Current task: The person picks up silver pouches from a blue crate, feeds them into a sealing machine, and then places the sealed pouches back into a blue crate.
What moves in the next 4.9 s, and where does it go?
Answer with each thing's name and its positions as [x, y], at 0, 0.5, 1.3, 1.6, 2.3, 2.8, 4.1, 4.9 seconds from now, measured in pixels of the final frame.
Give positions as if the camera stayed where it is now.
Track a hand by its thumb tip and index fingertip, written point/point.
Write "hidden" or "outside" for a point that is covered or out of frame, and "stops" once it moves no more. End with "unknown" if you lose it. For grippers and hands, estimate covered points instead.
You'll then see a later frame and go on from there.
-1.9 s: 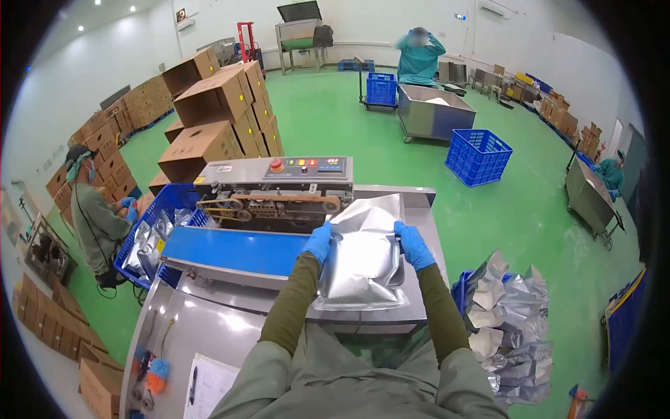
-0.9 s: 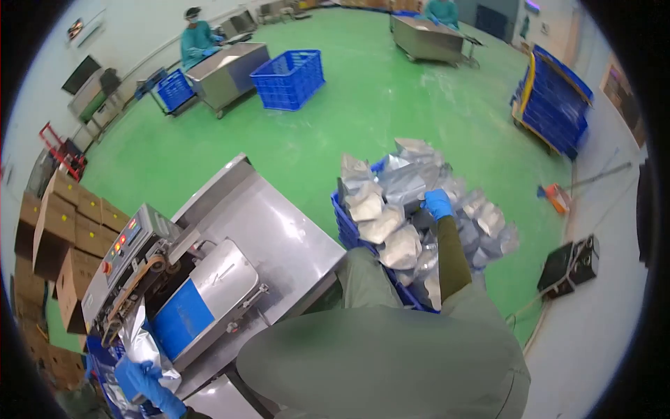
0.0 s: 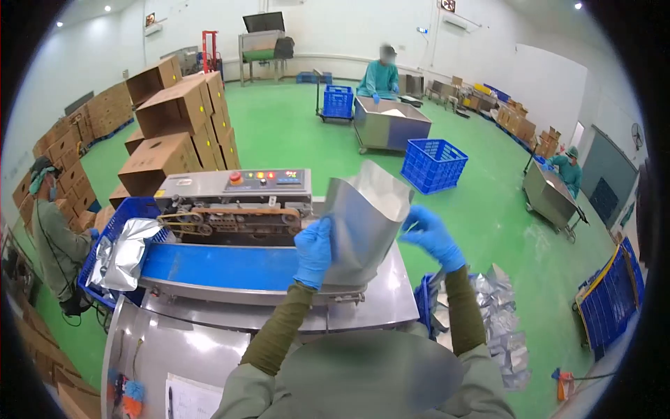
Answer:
silver foil pouch: [361, 227] [363, 225] [323, 261] [311, 270] [258, 249] [205, 249] hidden hidden
silver foil pouch with yellow label: [452, 271] [452, 271] [452, 271] [452, 271] [449, 267] [434, 202] [370, 227] [322, 261]
left hand: [328, 221]/[329, 221] [337, 219]/[335, 221] [286, 228]/[292, 238] [269, 235]/[277, 238] [236, 253]/[226, 238] [388, 207]/[384, 191] [331, 217]/[334, 223] [285, 228]/[295, 237]
right hand: [410, 219]/[409, 224] [394, 219]/[389, 222] [353, 227]/[348, 239] [360, 242]/[354, 249] [468, 263]/[468, 266] [475, 157]/[466, 171] [399, 217]/[393, 219] [354, 228]/[350, 237]

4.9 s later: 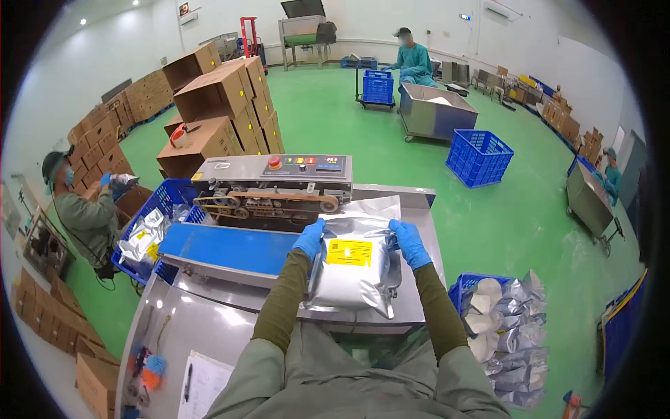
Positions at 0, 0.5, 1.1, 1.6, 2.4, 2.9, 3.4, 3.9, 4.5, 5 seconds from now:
silver foil pouch with yellow label: [354, 257] [307, 258] [152, 251] [152, 251] [152, 251] [152, 251] hidden hidden hidden hidden
silver foil pouch with yellow label: [486, 294] [496, 290] [506, 225] [413, 212] [397, 220] [371, 259] [309, 260] [276, 253] [147, 244] [147, 244]
silver foil pouch with yellow label: hidden hidden hidden hidden hidden [486, 317] [486, 317] [485, 318] [486, 313] [491, 233]
left hand: [322, 216]/[332, 226] [225, 241]/[230, 238] [411, 247]/[406, 238] [374, 205]/[372, 198] [353, 191]/[365, 197] [341, 227]/[345, 235] [285, 227]/[282, 223] [301, 228]/[290, 209] [266, 252]/[261, 267] [400, 249]/[399, 232]
right hand: [393, 221]/[388, 231] [502, 286]/[508, 290] [524, 191]/[518, 204] [439, 225]/[438, 213] [438, 200]/[427, 202] [410, 221]/[405, 237] [402, 242]/[396, 248] [507, 312]/[512, 316] [498, 320]/[505, 316] [526, 196]/[521, 209]

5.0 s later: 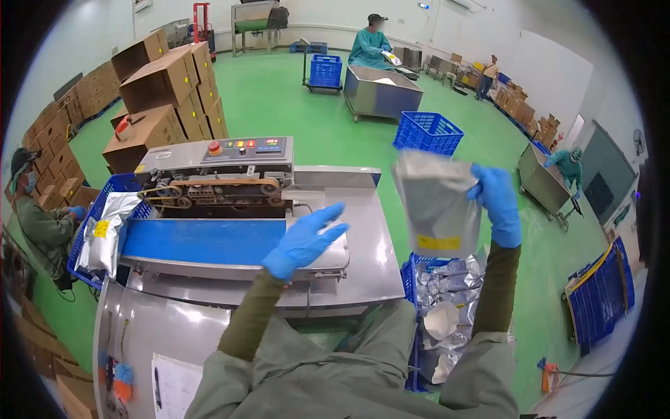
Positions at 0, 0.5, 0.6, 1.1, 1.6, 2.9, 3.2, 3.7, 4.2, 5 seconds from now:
silver foil pouch with yellow label: [438, 204] [334, 190] [340, 191] [337, 201] [326, 233] [111, 233] stops
silver foil pouch with yellow label: [442, 319] hidden hidden hidden hidden [447, 280] [427, 203] [353, 201] [344, 199] [317, 242]
left hand: [342, 226]/[340, 209] [298, 189]/[294, 182] [306, 188]/[301, 177] [296, 187]/[304, 195] [290, 199]/[297, 210] [306, 235]/[304, 222] [385, 217]/[386, 206] [310, 190]/[306, 185] [317, 194]/[319, 200] [277, 207]/[282, 218]
right hand: [476, 168]/[470, 182] [388, 182]/[387, 186] [377, 197]/[376, 189] [383, 183]/[376, 189] [366, 190]/[358, 200] [468, 260]/[470, 272] [484, 174]/[479, 193] [389, 211]/[389, 217] [381, 194]/[375, 194] [352, 203]/[348, 214]

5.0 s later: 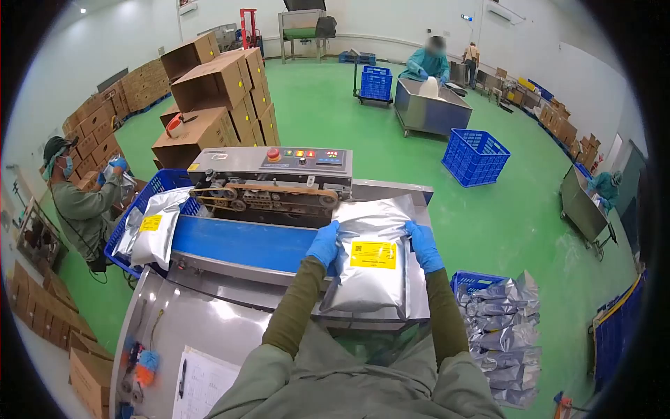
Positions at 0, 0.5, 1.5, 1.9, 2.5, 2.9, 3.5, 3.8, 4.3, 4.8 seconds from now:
silver foil pouch with yellow label: [158, 227] [158, 227] [131, 218] hidden hidden hidden hidden hidden hidden hidden
silver foil pouch with yellow label: [371, 257] [314, 253] [193, 234] [161, 223] hidden hidden hidden hidden hidden hidden
silver foil pouch with yellow label: hidden hidden hidden hidden [476, 352] [481, 360] [453, 216] [408, 218] [401, 221] [392, 224]
left hand: [336, 220]/[339, 230] [268, 209]/[275, 218] [140, 201]/[131, 193] [176, 248]/[172, 227] [184, 208]/[180, 203] [243, 218]/[240, 216] [410, 220]/[404, 202] [367, 205]/[368, 205] [356, 203]/[359, 209] [349, 204]/[356, 220]
right hand: [409, 222]/[404, 232] [375, 236]/[366, 241] [394, 294]/[388, 297] [397, 294]/[390, 296] [446, 346]/[445, 356] [497, 357]/[497, 365] [505, 205]/[497, 217] [444, 227]/[442, 226] [445, 207]/[436, 211] [437, 209]/[429, 210]

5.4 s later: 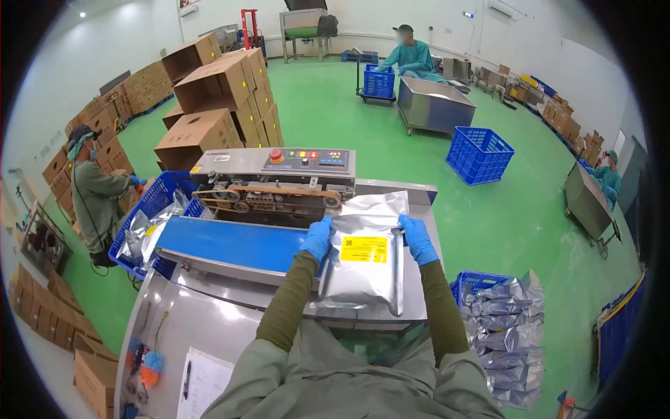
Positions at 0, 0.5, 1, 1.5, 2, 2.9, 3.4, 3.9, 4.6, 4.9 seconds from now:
silver foil pouch with yellow label: [363, 251] [323, 260] [292, 261] [153, 234] [153, 234] [153, 234] [153, 234] [153, 234] hidden hidden
silver foil pouch with yellow label: hidden [514, 364] [509, 367] [502, 360] [491, 257] [396, 219] [393, 226] [395, 226] [345, 254] [293, 257]
left hand: [328, 215]/[334, 226] [296, 242]/[292, 223] [323, 247]/[314, 228] [306, 257]/[305, 244] [450, 260]/[453, 239] [354, 206]/[348, 212] [348, 200]/[353, 215] [353, 190]/[365, 196] [312, 212]/[319, 226] [262, 212]/[263, 204]
right hand: [404, 215]/[398, 226] [452, 310]/[448, 317] [504, 378]/[509, 381] [507, 369]/[507, 374] [559, 236]/[561, 251] [440, 219]/[444, 222] [442, 208]/[431, 209] [440, 203]/[430, 213] [382, 220]/[375, 229] [394, 240]/[384, 252]

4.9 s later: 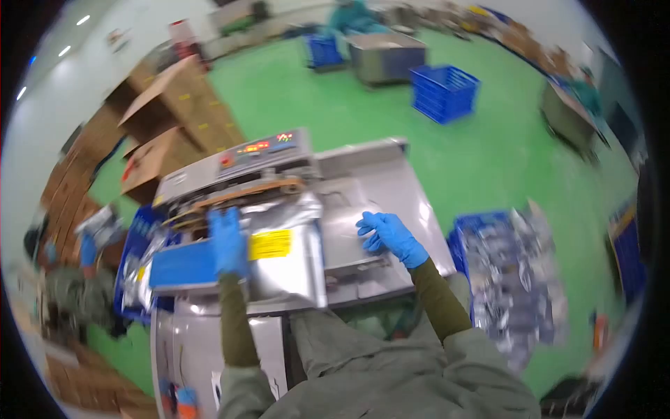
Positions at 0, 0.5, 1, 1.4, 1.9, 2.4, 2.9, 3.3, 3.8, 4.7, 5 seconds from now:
silver foil pouch with yellow label: [281, 251] [205, 255] [147, 275] [147, 275] [147, 275] [147, 275] [147, 275] hidden hidden hidden hidden
silver foil pouch with yellow label: [508, 341] [508, 341] [513, 294] [386, 196] [362, 183] [363, 197] [330, 233] [294, 252] [158, 260] stops
silver foil pouch: [536, 221] [536, 221] [536, 221] [536, 221] [536, 221] [536, 221] [536, 221] [536, 221] [538, 219] [407, 166] [365, 187]
left hand: [225, 224]/[226, 214] [251, 230]/[241, 213] [408, 274]/[406, 250] [328, 194]/[336, 207] [314, 178]/[320, 183] [312, 174]/[326, 175] [286, 203]/[295, 212] [344, 235]/[338, 215] [354, 219]/[346, 215] [344, 167]/[338, 145] [310, 191]/[307, 182]
right hand: [366, 213]/[361, 228] [538, 353]/[543, 354] [542, 287]/[539, 295] [485, 172]/[473, 186] [405, 169]/[399, 170] [406, 155]/[396, 164] [358, 184]/[355, 193] [394, 235]/[365, 242] [529, 207]/[535, 215] [469, 120]/[474, 123] [406, 161]/[401, 144]

